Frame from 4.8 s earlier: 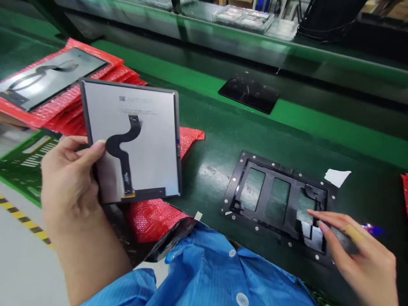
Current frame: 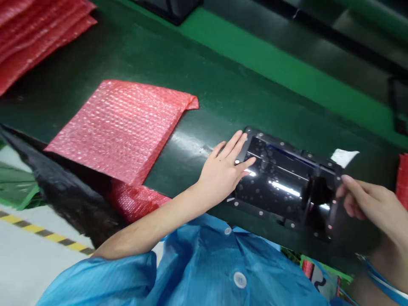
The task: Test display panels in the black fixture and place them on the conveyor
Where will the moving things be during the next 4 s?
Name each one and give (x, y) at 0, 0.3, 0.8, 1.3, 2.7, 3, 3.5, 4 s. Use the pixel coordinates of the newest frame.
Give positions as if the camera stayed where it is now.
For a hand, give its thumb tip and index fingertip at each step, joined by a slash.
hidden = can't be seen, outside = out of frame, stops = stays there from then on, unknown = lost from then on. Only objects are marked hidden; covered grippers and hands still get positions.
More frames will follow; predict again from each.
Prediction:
display panel with flex cable: (287, 185) (291, 180) (299, 182) (353, 196) (312, 46) (290, 48) stops
red bubble wrap bag: (121, 129) (121, 129) (121, 129) (121, 129) (42, 168) (67, 182) (114, 209) (114, 209)
thin black bezel frame: (399, 106) (399, 106) (399, 106) (399, 106) (399, 106) (361, 81) (350, 99) hidden
left hand: (247, 172)/(254, 161) (309, 233)/(322, 212) (317, 222)/(320, 207) (324, 165)/(321, 151) (75, 181)/(99, 175) unknown
right hand: (342, 176)/(344, 195) (331, 168)/(341, 180) (318, 166)/(338, 177) (356, 164)/(340, 173) (317, 71)/(314, 77) (329, 89)/(338, 87) (354, 142)/(359, 123) unknown

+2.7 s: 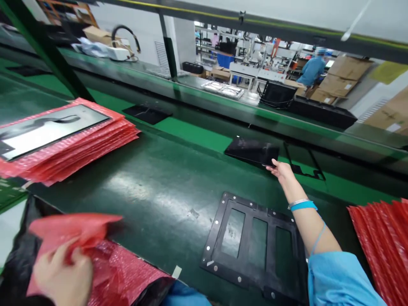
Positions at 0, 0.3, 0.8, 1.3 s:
display panel with flex cable: (252, 151) (242, 152) stops
red bubble wrap bag: (73, 238) (86, 250) (113, 277) (113, 277)
thin black bezel frame: (305, 162) (298, 158) (291, 170) hidden
right hand: (268, 156)/(269, 158) (283, 163)/(289, 161) (305, 200)/(305, 186) unknown

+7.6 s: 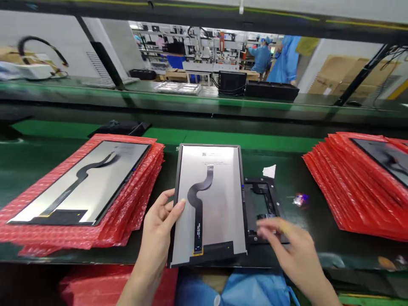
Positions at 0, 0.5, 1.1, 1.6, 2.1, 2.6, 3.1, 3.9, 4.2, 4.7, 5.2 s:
display panel with flex cable: (209, 202) (192, 203) (202, 188) (219, 198) (236, 208) (213, 215) (210, 217) (209, 212) (212, 210) (233, 201) (240, 198)
left hand: (192, 203)/(180, 196) (186, 208)/(178, 203) (193, 192)/(189, 179) (206, 193)/(205, 169) (200, 208)/(199, 189) (211, 223)/(205, 192) (211, 222)/(211, 201) (211, 221)/(212, 207) (210, 220)/(211, 207) (282, 250)/(281, 226) (264, 218)/(262, 202)
right hand: (260, 234)/(254, 234) (240, 200)/(240, 202) (307, 197)/(309, 198) unknown

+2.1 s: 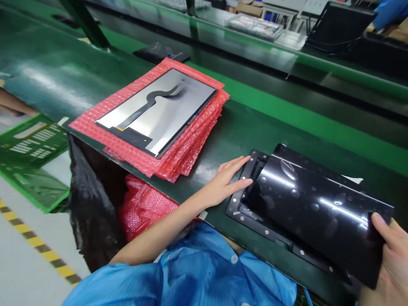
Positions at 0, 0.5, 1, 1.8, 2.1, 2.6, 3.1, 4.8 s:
display panel with flex cable: (316, 212) (294, 212) (287, 211) (284, 202) (288, 202) (299, 196) (325, 202) outside
left hand: (253, 182)/(253, 159) (256, 201)/(257, 165) (254, 198)/(259, 177) (254, 197)/(259, 184) (252, 196)/(257, 183) (331, 274)/(339, 249) (321, 229)/(323, 209) unknown
right hand: (366, 213)/(358, 204) (355, 218)/(355, 210) (352, 212)/(356, 213) (344, 204)/(350, 208) unknown

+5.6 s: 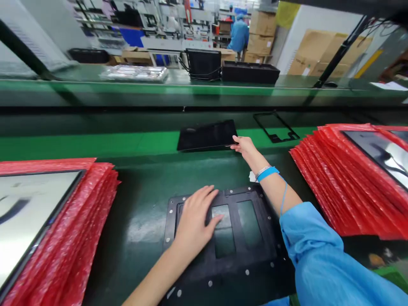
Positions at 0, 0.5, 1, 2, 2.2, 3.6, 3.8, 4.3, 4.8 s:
display panel with flex cable: (207, 136) (127, 182) stops
display panel with flex cable: (25, 221) (25, 221) (25, 221) (25, 221) (25, 221) (28, 219) outside (155, 244) (178, 223)
thin black bezel frame: (276, 127) (270, 125) (265, 124) (261, 235) (229, 253) (225, 278) stops
red bubble wrap bag: hidden hidden hidden outside outside (15, 241) outside outside outside
black slotted test fixture: (223, 238) (222, 238) (230, 219) (231, 251) stops
left hand: (216, 211)/(217, 192) (241, 196)/(241, 191) (243, 180)/(244, 180) (186, 190)/(187, 173) (166, 222)/(169, 208) outside unknown
right hand: (227, 135)/(229, 138) (261, 139)/(266, 136) (269, 139)/(271, 133) (320, 277)/(309, 259) (285, 270)/(275, 259) (273, 255)/(262, 242) (269, 252)/(260, 244) (204, 257)/(196, 256) (200, 268)/(199, 261)

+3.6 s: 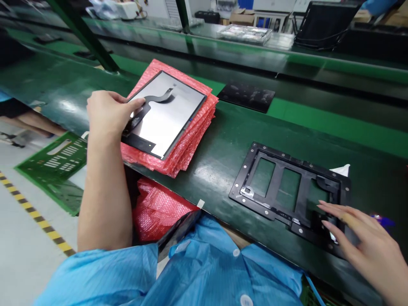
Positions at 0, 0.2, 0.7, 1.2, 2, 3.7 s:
display panel with flex cable: (163, 113) (146, 94) (224, 166) (232, 163) (248, 169) hidden
red bubble wrap bag: (167, 115) (141, 30) (160, 195) stops
left hand: (146, 92)/(135, 110) (114, 93)/(99, 98) (204, 168)/(191, 159) (196, 173)/(188, 164) (237, 169)/(224, 158) (246, 170)/(246, 150)
right hand: (330, 225)/(320, 211) (329, 219)/(319, 210) (275, 179)/(272, 173) (271, 183)/(273, 177) (295, 187)/(294, 186) unknown

